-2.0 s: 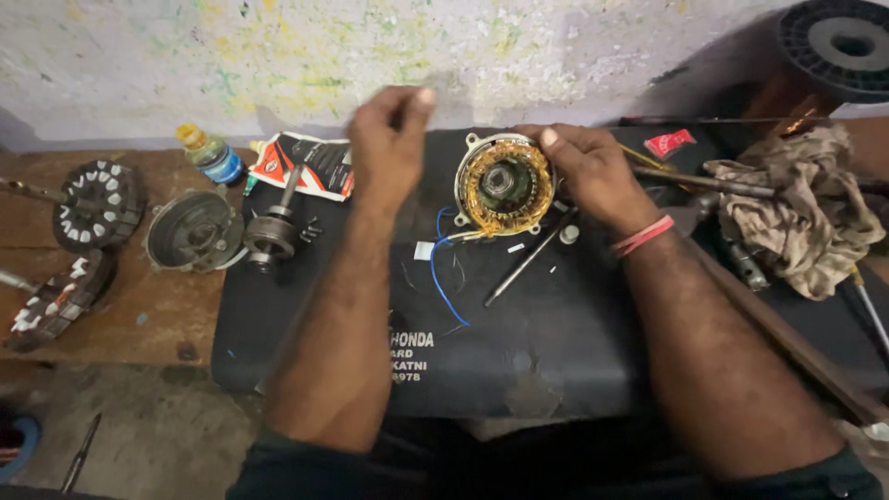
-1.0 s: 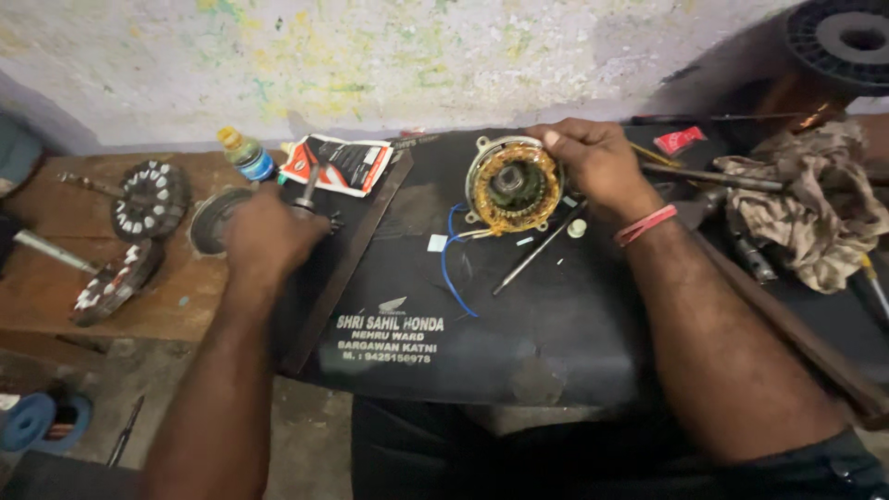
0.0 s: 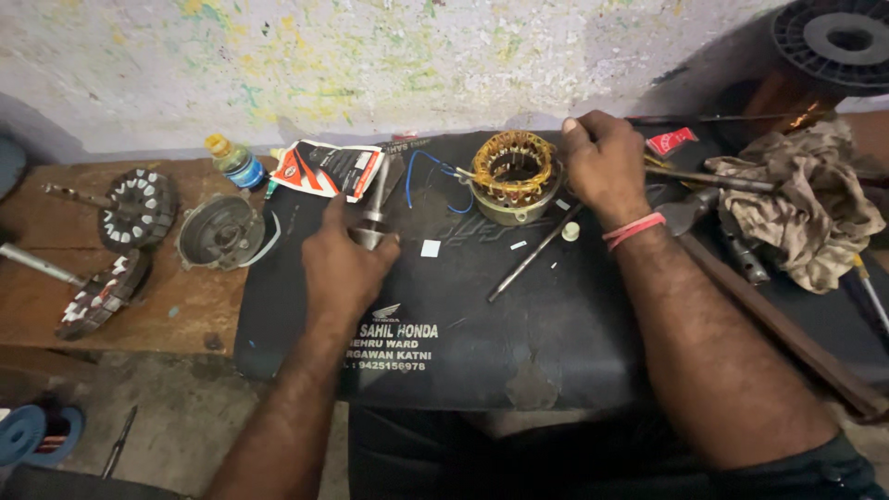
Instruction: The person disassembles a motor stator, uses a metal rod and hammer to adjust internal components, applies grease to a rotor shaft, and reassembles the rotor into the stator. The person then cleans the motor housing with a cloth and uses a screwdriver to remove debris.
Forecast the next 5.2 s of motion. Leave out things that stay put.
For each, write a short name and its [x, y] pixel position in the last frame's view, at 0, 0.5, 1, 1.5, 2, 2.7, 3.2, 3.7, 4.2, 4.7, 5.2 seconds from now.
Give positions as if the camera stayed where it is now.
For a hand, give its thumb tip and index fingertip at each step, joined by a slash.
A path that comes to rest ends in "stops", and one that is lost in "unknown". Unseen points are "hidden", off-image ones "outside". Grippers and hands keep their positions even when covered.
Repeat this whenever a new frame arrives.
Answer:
orange and black grease pouch: [328, 169] [328, 169] [340, 159] [433, 94] [534, 170] [520, 210] [516, 223] [517, 231] stops
left hand: [394, 239]/[343, 196] [335, 163]/[286, 167] [350, 155]/[259, 145] [433, 131]/[419, 130] [519, 184]/[524, 165] [512, 186]/[513, 173] [514, 195]/[517, 178] [512, 193]/[521, 181] [514, 191]/[528, 180] [512, 193]/[525, 179] [505, 182]/[521, 172]
right hand: [566, 126]/[572, 131] [564, 127]/[573, 131] [565, 128]/[572, 131] [573, 121]/[555, 115] [535, 183]/[527, 162] [530, 201]/[522, 178] [525, 202]/[518, 130] [523, 213]/[507, 126] [523, 210]/[509, 122] [522, 209]/[508, 127] [520, 205]/[511, 131]

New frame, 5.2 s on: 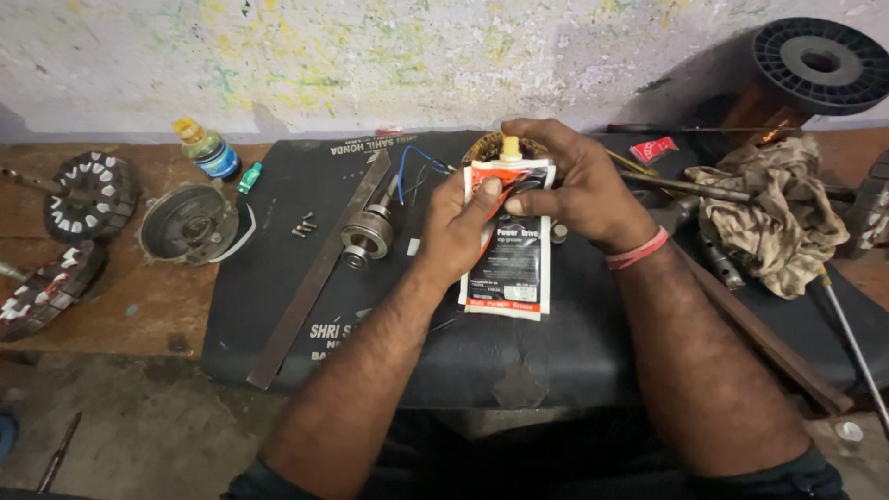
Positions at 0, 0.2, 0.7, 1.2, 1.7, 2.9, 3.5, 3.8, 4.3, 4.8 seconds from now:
steel rotor with shaft: [368, 229] [368, 229] [368, 229] [368, 229] [368, 229] [321, 195] [459, 238] stops
orange and black grease pouch: [507, 236] [506, 234] [507, 243] [505, 244] [588, 175] [760, 212] stops
left hand: [493, 183]/[508, 173] [499, 185]/[509, 179] [499, 192]/[511, 182] [500, 194]/[513, 185] [473, 183]/[501, 190] [375, 209]/[291, 165] [482, 256]/[446, 196] [480, 253]/[441, 194] [478, 248]/[436, 180] [480, 256]/[440, 179]
right hand: [508, 208]/[502, 131] [504, 200]/[502, 138] [508, 201]/[511, 130] [507, 203]/[508, 136] [622, 106]/[674, 24] [542, 225]/[565, 167] [506, 268]/[496, 181] [500, 269]/[481, 189] [513, 271]/[508, 178] [509, 281]/[494, 186]

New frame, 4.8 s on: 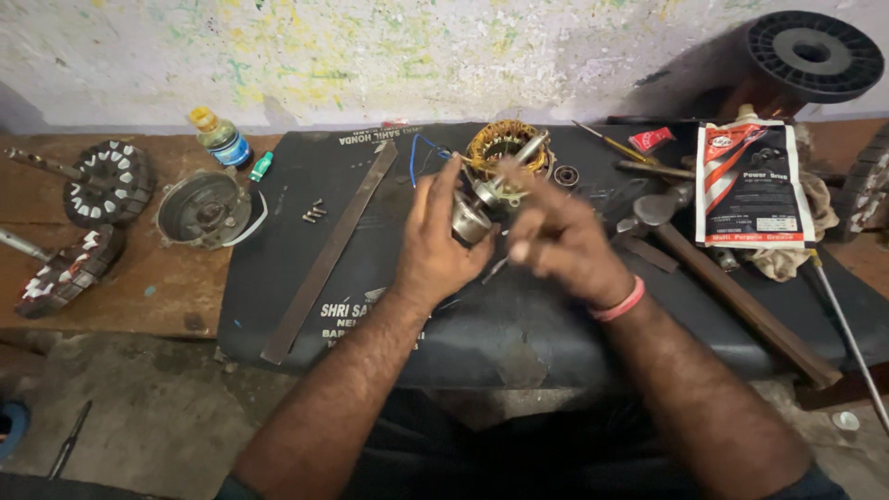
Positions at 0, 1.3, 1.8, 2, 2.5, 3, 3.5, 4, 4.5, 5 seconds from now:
steel rotor with shaft: [474, 214] [460, 213] [458, 213] [460, 208] [475, 219] [451, 209] [472, 209] [553, 193] [532, 223] [531, 203]
left hand: [493, 232]/[456, 156] [477, 237]/[444, 152] [481, 233]/[440, 151] [489, 231]/[434, 151] [503, 245]/[449, 156] [481, 226]/[431, 150] [476, 217]/[437, 159] [524, 241]/[486, 157] [526, 205]/[528, 190] [526, 200]/[508, 204]
right hand: [521, 251]/[508, 162] [513, 243]/[504, 170] [517, 250]/[495, 199] [523, 232]/[531, 175] [520, 243]/[522, 182] [487, 285]/[497, 188] [486, 249]/[532, 146] [537, 221]/[583, 143] [505, 260]/[576, 153] [518, 248]/[597, 146]

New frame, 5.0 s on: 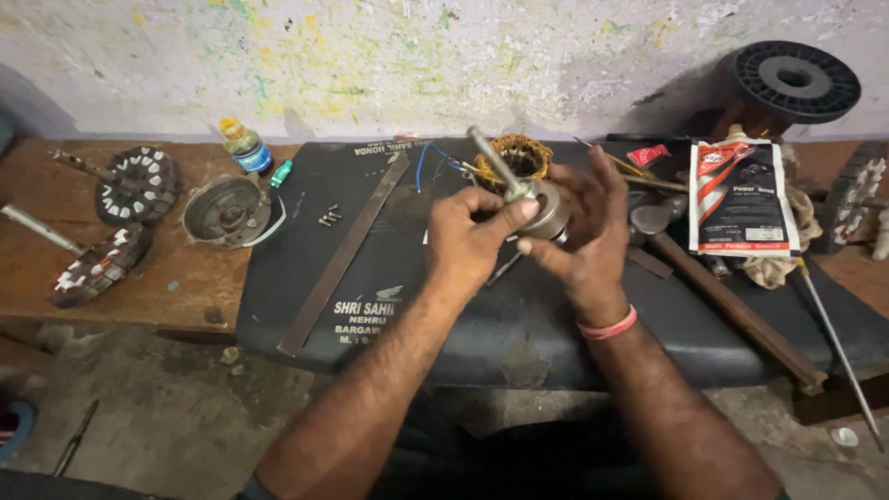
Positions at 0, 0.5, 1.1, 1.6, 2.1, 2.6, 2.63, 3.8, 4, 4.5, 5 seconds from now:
copper-wound motor stator in metal housing: [514, 164] [514, 164] [523, 173] [496, 160] [493, 156] [492, 155] [493, 154] [496, 148] stops
steel rotor with shaft: [538, 207] [584, 187] [606, 184] [592, 192] [590, 205] [528, 178] [525, 175] [516, 167] stops
left hand: [533, 205]/[516, 210] [499, 217]/[464, 199] [508, 162]/[477, 172] [484, 147]/[460, 116] [449, 128]/[455, 115] [460, 128]/[475, 119] [461, 128]/[475, 120] [473, 131]/[483, 121] stops
right hand: [525, 248]/[597, 157] [587, 204]/[636, 153] [604, 198]/[655, 164] [573, 213]/[658, 164] [567, 221]/[651, 178] [515, 206]/[558, 126] [514, 204]/[552, 125] [509, 194]/[526, 133] [510, 195]/[527, 132] [502, 199]/[518, 137] [512, 193]/[517, 156]

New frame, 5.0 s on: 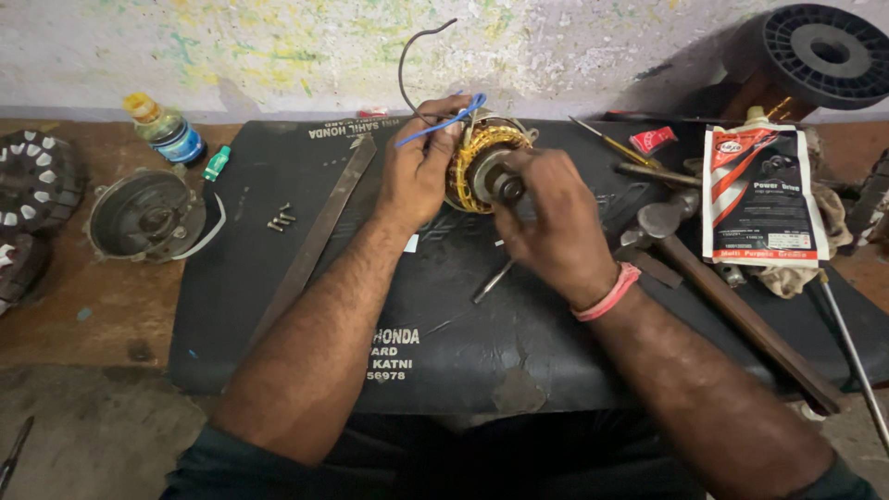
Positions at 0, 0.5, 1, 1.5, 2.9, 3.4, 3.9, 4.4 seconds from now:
copper-wound motor stator in metal housing: [489, 164] [485, 163] [479, 160] [481, 161] [475, 158] [474, 168] [480, 174] [503, 177]
steel rotor with shaft: [499, 176] [491, 173] [483, 172] [480, 173] [474, 170] [473, 180] [481, 190] [514, 179]
left hand: [453, 122]/[466, 105] [447, 121]/[461, 108] [436, 112]/[458, 98] [439, 114]/[444, 87] [454, 166]/[442, 106] [458, 169]/[455, 132] [460, 182]/[450, 141] [458, 168]/[487, 126]
right hand: [498, 201]/[507, 158] [492, 196]/[510, 152] [474, 207]/[505, 148] [511, 168]/[510, 122] [495, 173]/[505, 123] [500, 179]/[505, 131] [500, 192]/[508, 130] [529, 154]/[540, 123]

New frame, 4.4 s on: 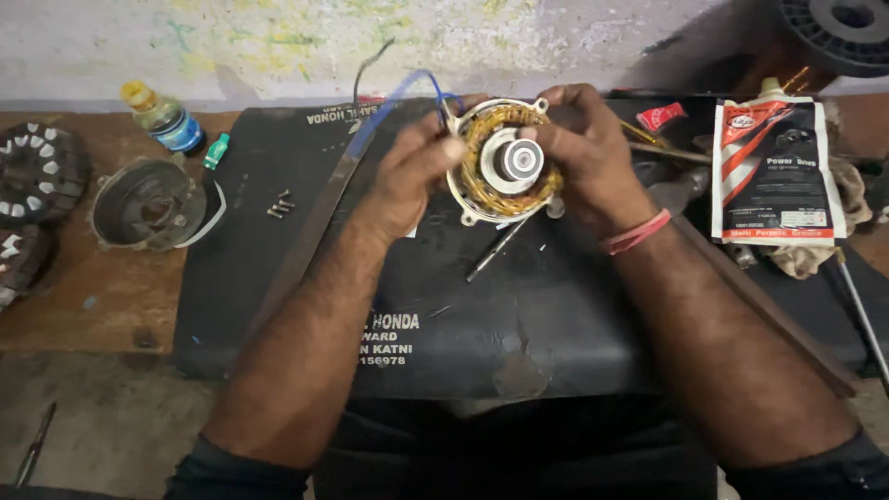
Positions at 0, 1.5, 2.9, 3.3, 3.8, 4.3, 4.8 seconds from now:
copper-wound motor stator in metal housing: [503, 158] [482, 127] [488, 140] [487, 159] [494, 165] [488, 168] [460, 131]
steel rotor with shaft: [514, 160] [475, 114] [493, 141] [498, 165] [507, 172] [502, 176] [471, 131]
wooden-handled hammer: [738, 282] [738, 282] [738, 282] [738, 282] [738, 282] [717, 287] [728, 281]
left hand: [456, 150]/[486, 106] [384, 103]/[479, 104] [414, 118]/[453, 109] [441, 128]/[454, 134] [459, 134]/[468, 139] [457, 126]/[472, 129] [393, 102]/[441, 91]
right hand: [530, 134]/[541, 101] [511, 181]/[492, 185] [531, 146]/[515, 136] [538, 168]/[515, 163] [604, 144]/[609, 126] [681, 277]/[708, 248] [695, 239]/[705, 200]

